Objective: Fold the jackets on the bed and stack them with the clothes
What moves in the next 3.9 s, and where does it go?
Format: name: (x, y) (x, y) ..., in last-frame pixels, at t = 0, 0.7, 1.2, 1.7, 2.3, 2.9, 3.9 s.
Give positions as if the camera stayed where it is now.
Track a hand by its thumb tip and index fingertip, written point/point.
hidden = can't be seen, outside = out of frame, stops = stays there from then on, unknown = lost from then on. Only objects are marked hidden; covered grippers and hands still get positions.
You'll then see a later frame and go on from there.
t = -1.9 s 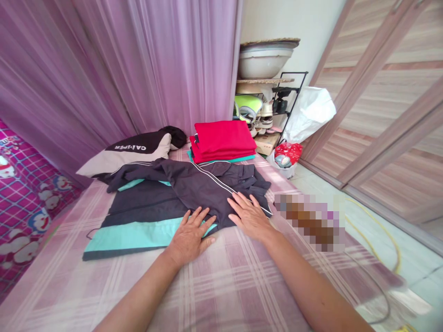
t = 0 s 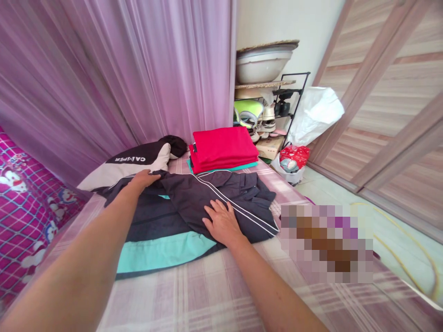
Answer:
dark navy jacket with teal panels and white piping: (187, 210) (179, 212) (184, 217) (185, 217) (181, 220) (187, 219) (184, 219)
right hand: (204, 219)/(204, 207) (249, 219)/(241, 209) (250, 220)/(239, 219) (250, 219)/(239, 221) (169, 216)/(170, 201) (222, 221)/(221, 208) (194, 234)/(194, 219)

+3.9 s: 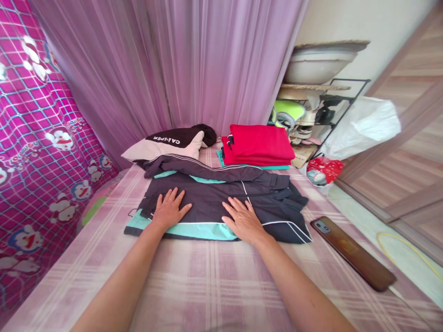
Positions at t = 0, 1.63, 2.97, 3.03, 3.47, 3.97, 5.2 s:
dark navy jacket with teal panels and white piping: (213, 201) (222, 214) (228, 218) (228, 220) (224, 219) (220, 216) (220, 221)
left hand: (190, 204)/(184, 192) (171, 226)/(173, 226) (223, 199)/(228, 198) (231, 211)/(236, 212) (209, 204)/(212, 202) (159, 186)/(159, 187) (147, 197)/(153, 199)
right hand: (223, 216)/(222, 204) (261, 239)/(263, 249) (249, 209)/(261, 184) (244, 214)/(258, 185) (238, 215)/(236, 208) (288, 188)/(279, 191) (284, 210)/(293, 221)

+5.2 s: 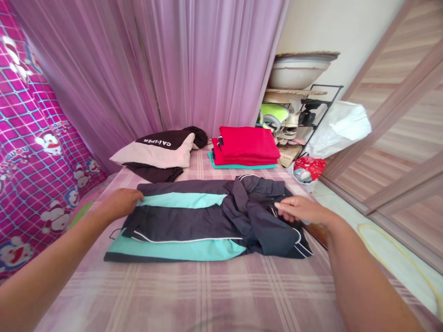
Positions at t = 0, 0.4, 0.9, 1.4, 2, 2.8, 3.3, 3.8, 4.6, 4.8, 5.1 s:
left hand: (138, 200)/(143, 201) (159, 190)/(160, 183) (165, 176)/(161, 178) (171, 190)/(175, 185) (184, 188)/(183, 181) (137, 198)/(126, 188) (205, 197)/(208, 188) (222, 231)/(226, 221) (216, 205)/(215, 198) (217, 204)/(210, 209) (210, 208)/(202, 213)
right hand: (270, 206)/(279, 216) (248, 181)/(234, 173) (255, 167)/(251, 167) (253, 183)/(252, 187) (257, 193)/(254, 195) (252, 169)/(250, 161) (258, 175)/(253, 169) (260, 177)/(252, 178) (229, 182)/(230, 176) stops

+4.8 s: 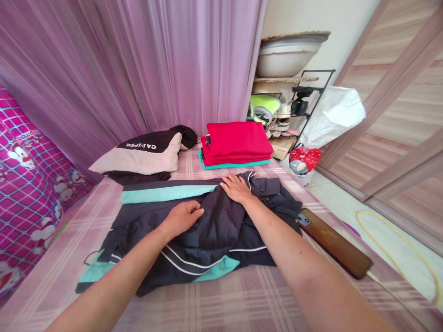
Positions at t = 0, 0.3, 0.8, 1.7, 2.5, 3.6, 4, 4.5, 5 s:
left hand: (205, 212)/(198, 218) (199, 217)/(190, 224) (190, 199)/(184, 184) (141, 204)/(144, 203) (156, 200)/(157, 189) (156, 200)/(155, 189) (156, 202)/(156, 194) (143, 268)/(140, 264) (112, 185)/(107, 186)
right hand: (220, 182)/(221, 177) (220, 183)/(222, 176) (221, 184)/(222, 177) (221, 185)/(223, 177) (221, 186)/(223, 178) (229, 186)/(233, 178) (246, 204)/(239, 198) (250, 204)/(239, 194) (242, 182)/(242, 184)

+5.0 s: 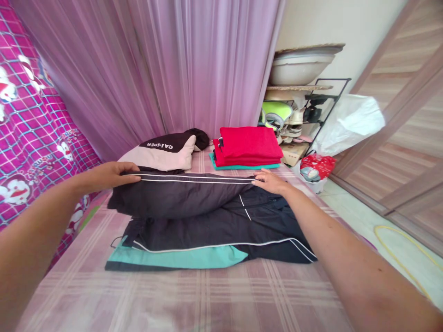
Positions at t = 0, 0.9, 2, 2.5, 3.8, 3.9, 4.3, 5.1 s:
left hand: (141, 175)/(136, 176) (180, 193)/(179, 187) (199, 219)/(200, 205) unknown
right hand: (251, 182)/(251, 185) (219, 181)/(216, 175) (217, 199)/(214, 191) (195, 213)/(195, 198) (239, 183)/(241, 181) (242, 177)/(245, 178) (251, 179)/(253, 174) (227, 193)/(228, 185)

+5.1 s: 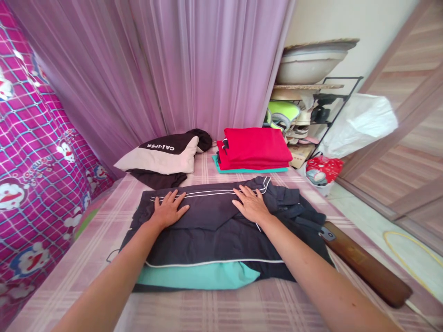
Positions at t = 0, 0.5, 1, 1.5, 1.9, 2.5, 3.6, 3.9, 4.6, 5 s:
left hand: (187, 204)/(185, 193) (169, 188)/(168, 171) (174, 180)/(172, 167) (178, 166)/(172, 159) (176, 202)/(178, 191) (176, 211)/(172, 196) (178, 210)/(173, 194) (178, 209)/(174, 194) (182, 226)/(181, 213) (148, 235)/(151, 223)
right hand: (233, 200)/(233, 190) (233, 200)/(233, 190) (234, 201)/(233, 192) (233, 201)/(233, 191) (233, 200)/(233, 190) (262, 178)/(266, 180) (235, 193)/(237, 184) (233, 211)/(233, 198) (211, 232)/(210, 216) (206, 239)/(208, 220)

